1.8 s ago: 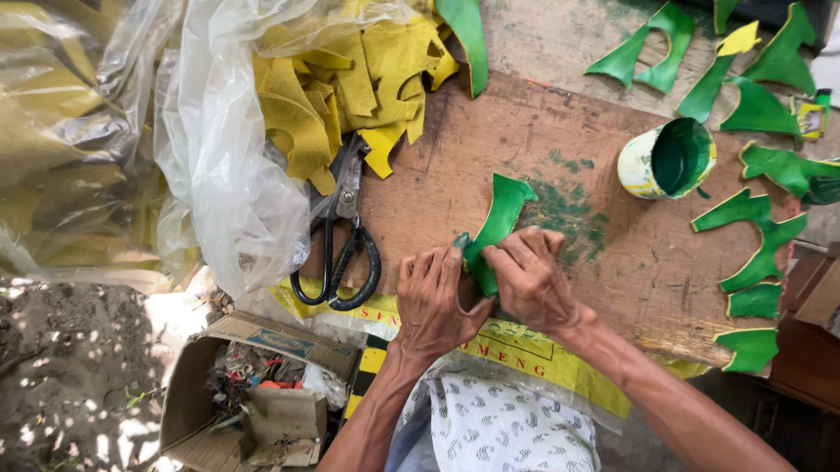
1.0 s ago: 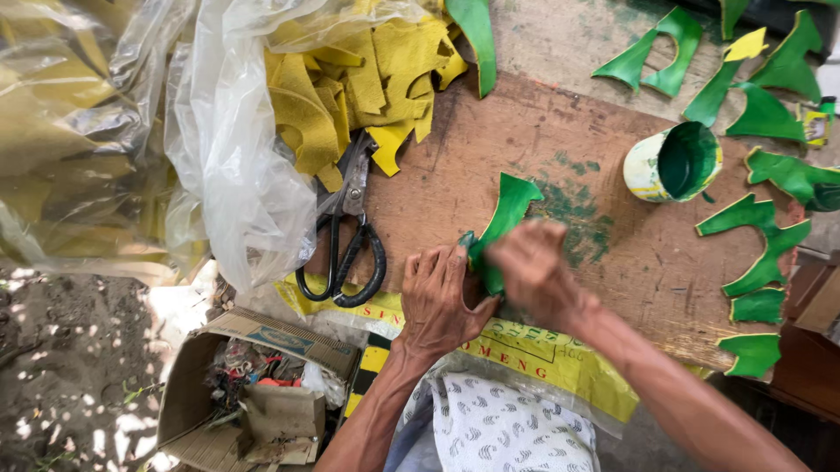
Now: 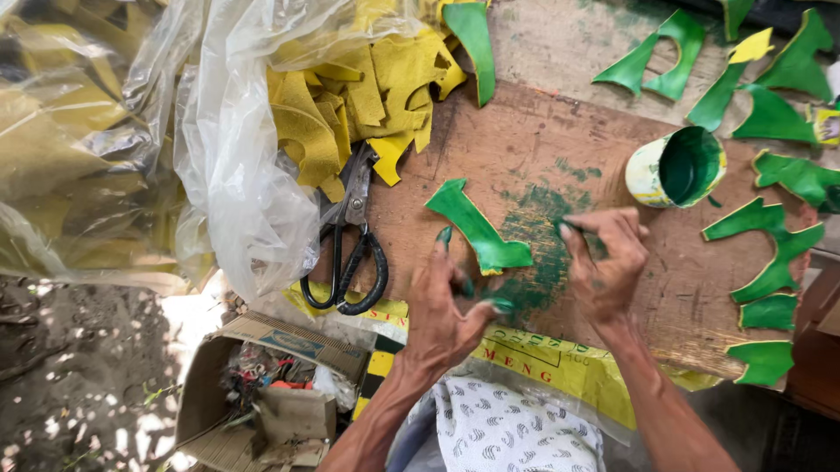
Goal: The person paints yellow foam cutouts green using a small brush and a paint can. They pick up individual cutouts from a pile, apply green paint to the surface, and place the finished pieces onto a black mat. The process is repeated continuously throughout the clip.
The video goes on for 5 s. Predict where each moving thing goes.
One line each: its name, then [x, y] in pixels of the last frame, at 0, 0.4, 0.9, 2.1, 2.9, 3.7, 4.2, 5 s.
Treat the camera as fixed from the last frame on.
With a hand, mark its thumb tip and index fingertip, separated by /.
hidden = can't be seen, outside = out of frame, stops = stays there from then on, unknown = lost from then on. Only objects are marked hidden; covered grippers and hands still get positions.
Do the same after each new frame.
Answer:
green cutout with flared ends: [478, 231] [485, 243] [504, 194] outside stops
tapered green cutout: [472, 41] [472, 41] [472, 41] [472, 41] [472, 41] [516, 197] [513, 239] [527, 234]
small green-stained paint applicator: [567, 228] [570, 246] [577, 252] [580, 237] [593, 232] [589, 240] [587, 268] [678, 171]
left hand: [500, 295]/[449, 242] [437, 230]/[485, 179] [471, 198]/[519, 138] outside outside [506, 200]/[489, 155] [462, 307]/[439, 261] [474, 279]/[474, 259]
right hand: [562, 222]/[567, 222] [570, 243]/[577, 240] [579, 254]/[584, 251] [582, 241]/[591, 232] [595, 233]/[603, 225] [593, 242]/[593, 231] [591, 272]/[594, 256] [677, 177]/[679, 171]

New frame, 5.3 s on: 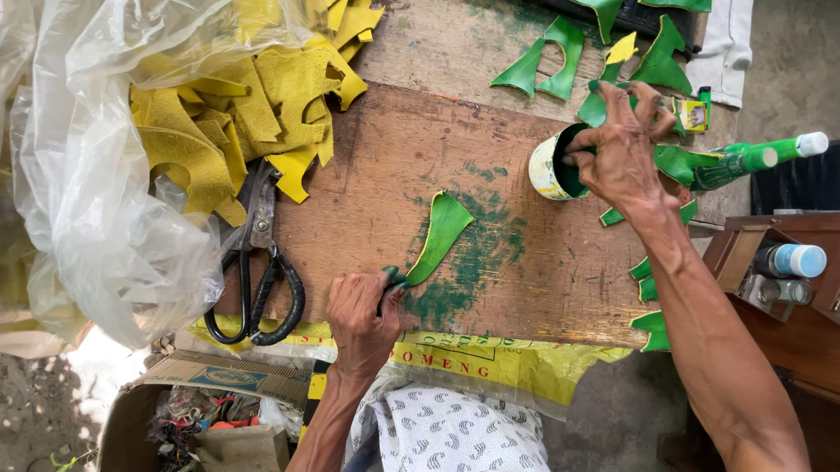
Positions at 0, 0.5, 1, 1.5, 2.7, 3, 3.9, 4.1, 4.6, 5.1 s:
tapered green cutout: [441, 233] [439, 233] [425, 244] [418, 237] [419, 226] [407, 241] [408, 248] [406, 247] [411, 245] [414, 246]
small green-stained paint applicator: [570, 156] [584, 148] [571, 157] [564, 140] [407, 269] [428, 262] hidden hidden [433, 196] [441, 198]
left hand: [395, 287]/[391, 272] [394, 291]/[390, 277] [386, 304]/[379, 294] [386, 300]/[373, 299] [395, 294]/[381, 292] [375, 308]/[363, 304] [375, 314]/[371, 295] [374, 318]/[376, 298] stops
right hand: [576, 161]/[573, 151] [591, 158]/[588, 140] [578, 158]/[573, 150] [574, 142]/[570, 137] [427, 243]/[428, 248] [432, 258]/[430, 253] [434, 242]/[434, 247] [434, 243]/[438, 249] [434, 209]/[431, 210] [419, 268]/[411, 276]

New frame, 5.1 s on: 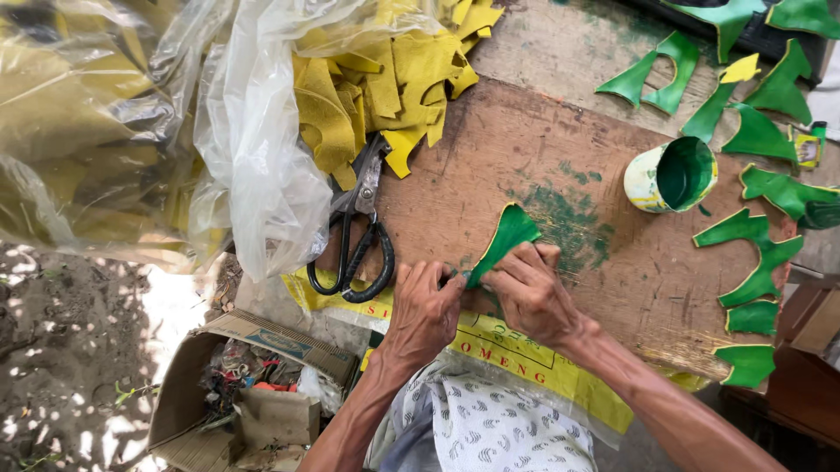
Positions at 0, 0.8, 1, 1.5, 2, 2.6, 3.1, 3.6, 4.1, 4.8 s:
tapered green cutout: [507, 237] [506, 239] [506, 238] [504, 226] [508, 232] [502, 223] [498, 223] [496, 224] [498, 224] [501, 213]
small green-stained paint applicator: [539, 198] [553, 203] [550, 202] [541, 199] [533, 197] [516, 228] [513, 216] hidden hidden hidden
left hand: [454, 294]/[463, 279] [457, 293]/[450, 282] [460, 290]/[451, 284] [461, 284]/[451, 279] stops
right hand: [506, 259]/[498, 266] [538, 212]/[538, 216] [539, 220]/[537, 230] [514, 230]/[504, 235] [529, 209]/[530, 208] [499, 243]/[497, 249] [498, 236]/[496, 244] [502, 226]/[505, 237] [520, 179]/[523, 185] [513, 215]/[507, 222]

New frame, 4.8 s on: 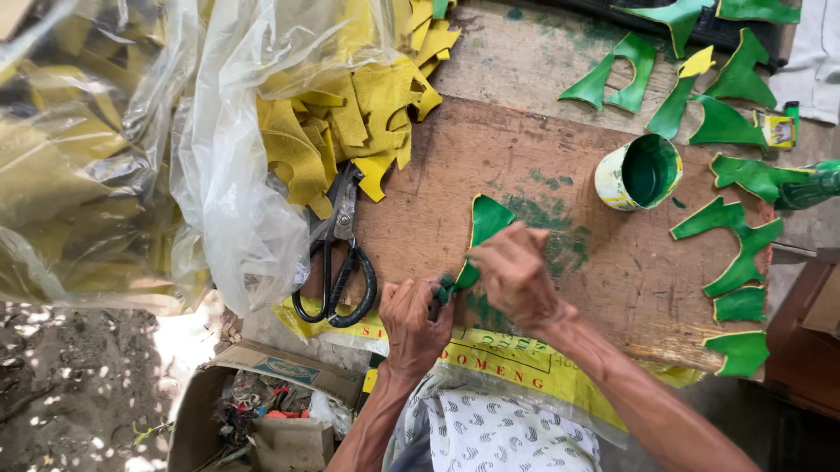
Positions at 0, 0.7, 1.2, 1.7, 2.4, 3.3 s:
tapered green cutout: [483, 229] outside outside outside outside hidden
green cutout with yellow tip: hidden outside outside outside outside [503, 198]
small green-stained paint applicator: hidden [563, 238] [560, 224] [560, 224] [566, 226] [591, 219]
left hand: [449, 296]/[442, 287] outside outside outside outside [451, 173]/[469, 164]
right hand: [496, 231]/[491, 238] [563, 243]/[570, 236] [559, 228]/[567, 218] [558, 226]/[565, 218] [563, 227]/[570, 218] [596, 219]/[598, 214]

